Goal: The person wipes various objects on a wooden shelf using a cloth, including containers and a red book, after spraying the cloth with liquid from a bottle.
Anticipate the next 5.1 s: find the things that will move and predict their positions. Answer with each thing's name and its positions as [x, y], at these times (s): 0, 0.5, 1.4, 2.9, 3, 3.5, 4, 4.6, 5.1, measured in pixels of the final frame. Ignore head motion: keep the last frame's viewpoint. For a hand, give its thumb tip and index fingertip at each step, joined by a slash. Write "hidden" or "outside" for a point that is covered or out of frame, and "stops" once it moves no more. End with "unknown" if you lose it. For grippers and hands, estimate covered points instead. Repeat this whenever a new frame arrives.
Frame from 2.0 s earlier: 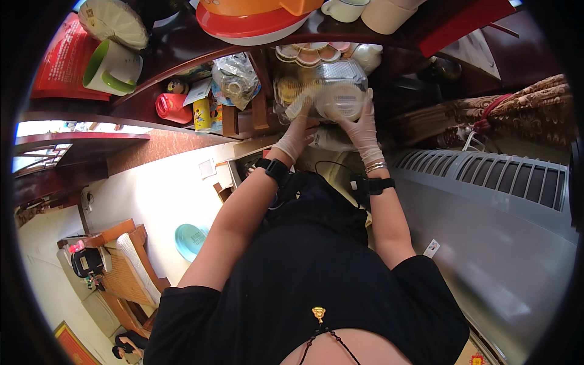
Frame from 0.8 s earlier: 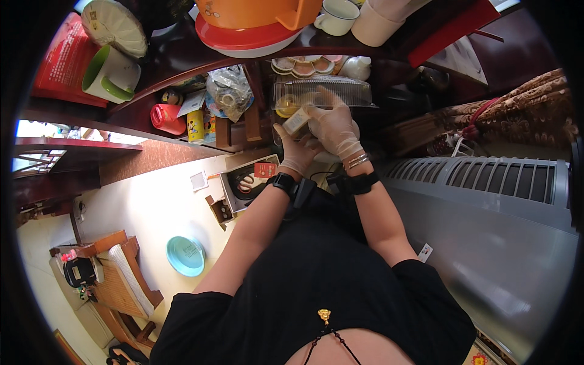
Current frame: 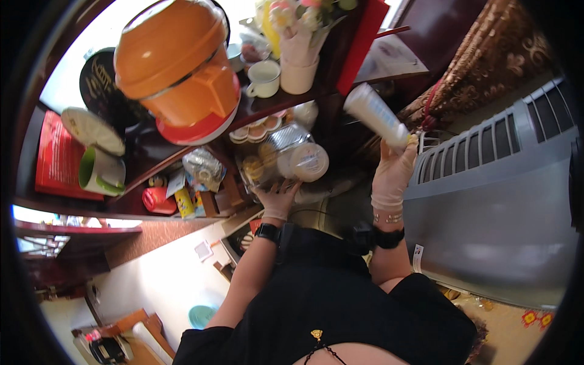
small white rectangular bottle: [376, 115] [380, 59] [381, 67] stops
yellow bottle with dark label: [253, 168] [253, 168] [253, 168] [254, 172] [247, 169] [246, 199] [315, 182] [394, 51] [395, 47]
yellow bottle with clear cap: hidden hidden hidden hidden hidden [241, 179] [315, 157] [407, 58] [409, 57]
round cream-colored tub: [309, 162] [309, 162] [283, 163] [279, 182] [277, 183] [273, 182] [268, 181] stops
left hand: [249, 184]/[276, 176] [257, 174]/[269, 169] [249, 179]/[280, 172] [259, 181]/[283, 171] [258, 182]/[276, 169] [276, 183]/[280, 171] [273, 185]/[277, 170] [293, 183]/[280, 167] [292, 185]/[278, 169]
right hand: [417, 136]/[404, 129] [391, 67]/[390, 67] [285, 180]/[303, 142] [246, 169]/[256, 157] [246, 163]/[256, 148] [253, 197]/[243, 179] [326, 165]/[322, 145] [401, 28]/[410, 39] [395, 26]/[408, 33]

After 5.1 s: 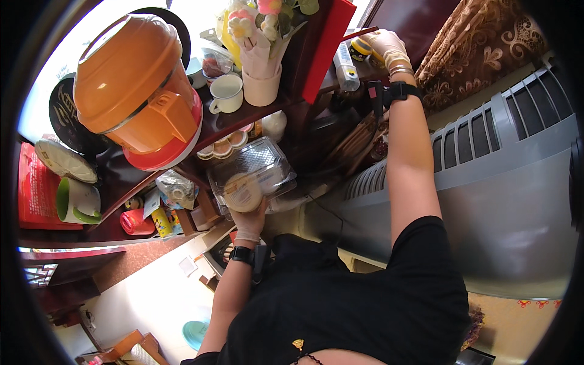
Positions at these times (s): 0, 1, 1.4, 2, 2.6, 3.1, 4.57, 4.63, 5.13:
round cream-colored tub: [243, 193] [236, 184] [235, 181] [235, 183] [234, 184] [238, 181] [236, 186] stops
round white tub: [270, 178] [266, 174] [268, 175] [266, 170] [266, 172] [271, 171] [269, 165] [265, 168] [268, 173]
left hand: [266, 198]/[250, 182] [226, 197]/[254, 188] [227, 192]/[256, 185] [229, 191]/[254, 184] [236, 191]/[248, 181] [241, 187]/[255, 184] [236, 190]/[254, 187] [242, 196]/[253, 188] [246, 194]/[251, 182]
right hand: [361, 26]/[375, 32] [251, 189]/[253, 174] [257, 181]/[256, 163] [256, 181]/[252, 170] [247, 186]/[249, 177] [274, 160]/[275, 147] [257, 171]/[261, 165] [247, 176]/[251, 169] [244, 188]/[241, 173]

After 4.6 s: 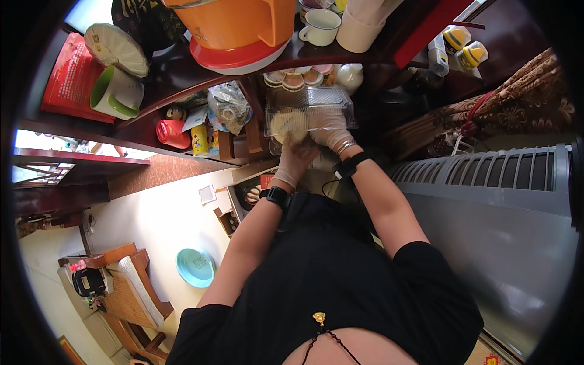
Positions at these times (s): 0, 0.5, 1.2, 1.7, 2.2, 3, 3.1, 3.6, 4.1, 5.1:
small white rectangular bottle: [438, 56] [438, 56] [438, 56] [438, 56] [438, 56] [451, 69] [453, 91] [338, 165] [316, 110] [305, 100]
yellow bottle with dark label: [455, 37] [455, 37] [455, 37] [455, 37] [455, 54] [457, 48] stops
yellow bottle with clear cap: [472, 56] [472, 56] [473, 56] [482, 47] [469, 53] [475, 56] stops
left hand: [292, 139]/[307, 135] [297, 139]/[306, 129] [288, 131]/[303, 132] [281, 127]/[304, 135] [280, 128]/[306, 134] [277, 125]/[304, 134] [276, 124]/[305, 133] [276, 123]/[306, 133] [277, 128]/[306, 139] [271, 133]/[304, 135]
right hand: [306, 120]/[312, 115] [299, 130]/[300, 115] [469, 49]/[487, 54] [460, 28]/[484, 32] [470, 50]/[493, 55] [444, 77]/[456, 77] [464, 101]/[466, 94] [356, 140]/[348, 152] [332, 109]/[332, 102] [366, 126]/[359, 121]

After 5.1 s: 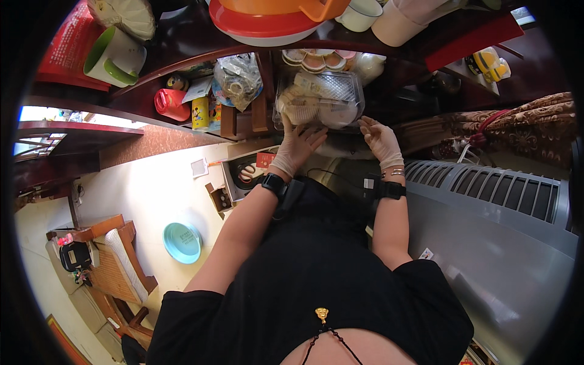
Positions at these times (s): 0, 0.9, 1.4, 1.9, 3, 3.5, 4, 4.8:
clear plastic clamshell box: [319, 100] [323, 99] [318, 100] [318, 99] [318, 102] [315, 101] [326, 108] [315, 134]
round cream-colored tub: [298, 106] [298, 106] [298, 106] [298, 106] [298, 106] [298, 106] [314, 115] hidden
round white tub: [338, 111] [338, 111] [338, 111] [338, 111] [338, 111] [338, 111] [338, 111] [327, 145]
left hand: [277, 114]/[310, 118] [298, 115]/[310, 121] [306, 117]/[315, 116] [291, 120]/[297, 121] [280, 115]/[282, 117] [281, 132]/[285, 125] [308, 130]/[320, 115] [266, 123]/[286, 124]
right hand: [376, 118]/[369, 111] [343, 87]/[347, 85] [365, 118]/[358, 120] [358, 113]/[352, 116] [355, 118]/[351, 120] [359, 114]/[346, 112] [368, 110]/[357, 107] [472, 72]/[500, 89]

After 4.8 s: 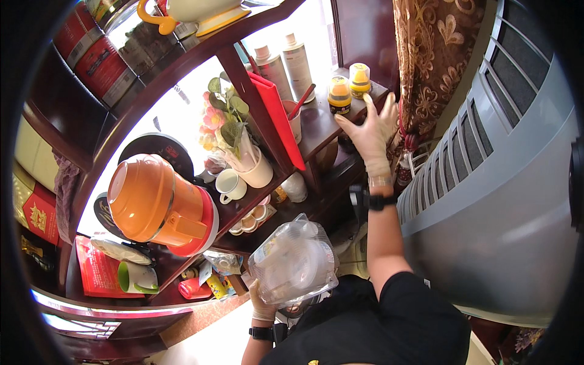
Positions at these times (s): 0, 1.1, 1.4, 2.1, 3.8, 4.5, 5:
clear plastic clamshell box: [292, 262] [279, 281] [269, 308] [265, 323] [271, 286] [266, 307] [254, 332]
small white rectangular bottle: hidden [251, 272] hidden hidden hidden [246, 300] [233, 327]
yellow bottle with dark label: [339, 95] [346, 163] [292, 233] [252, 242] stops
yellow bottle with clear cap: [360, 81] [373, 137] [308, 213] [265, 230] stops
round cream-colored tub: hidden hidden hidden hidden hidden [256, 321] [252, 349]
round white tub: [306, 263] [295, 279] [281, 304] [278, 318] [290, 282] [282, 300] [265, 322]
white cup of paintbrushes: [292, 121] hidden hidden hidden [352, 154] [325, 235] [254, 287]
left hand: [253, 279]/[270, 268] [242, 309]/[257, 296] [238, 339]/[252, 324] [238, 353]/[248, 339] [262, 321]/[245, 305] [238, 338]/[244, 321] [241, 364]/[245, 348]
right hand: [339, 116]/[369, 93] [326, 172]/[356, 140] [284, 246]/[297, 220] [260, 246]/[262, 225] [378, 148]/[356, 145] [332, 217]/[316, 223] [248, 297]/[233, 271]

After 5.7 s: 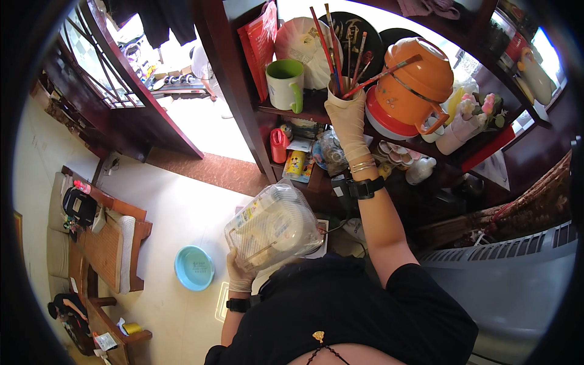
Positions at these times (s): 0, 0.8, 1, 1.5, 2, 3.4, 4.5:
clear plastic clamshell box: [272, 225] [278, 224] [281, 221] [332, 206] [351, 210] [354, 213] [326, 220]
tall white bottle with fish label: [504, 135] [504, 135] [504, 135] [504, 135] [497, 132] [515, 184] [497, 169]
left hand: [233, 247]/[246, 234] [237, 243]/[251, 231] [241, 234]/[257, 224] [294, 200]/[309, 200] [319, 197]/[330, 198] [317, 198]/[328, 199] [280, 210]/[296, 210]
right hand: [326, 95]/[344, 78] [329, 120]/[361, 101] [340, 151]/[347, 137] [498, 175]/[497, 172] [494, 107]/[508, 108] [544, 183]/[548, 179] [525, 145]/[525, 129]

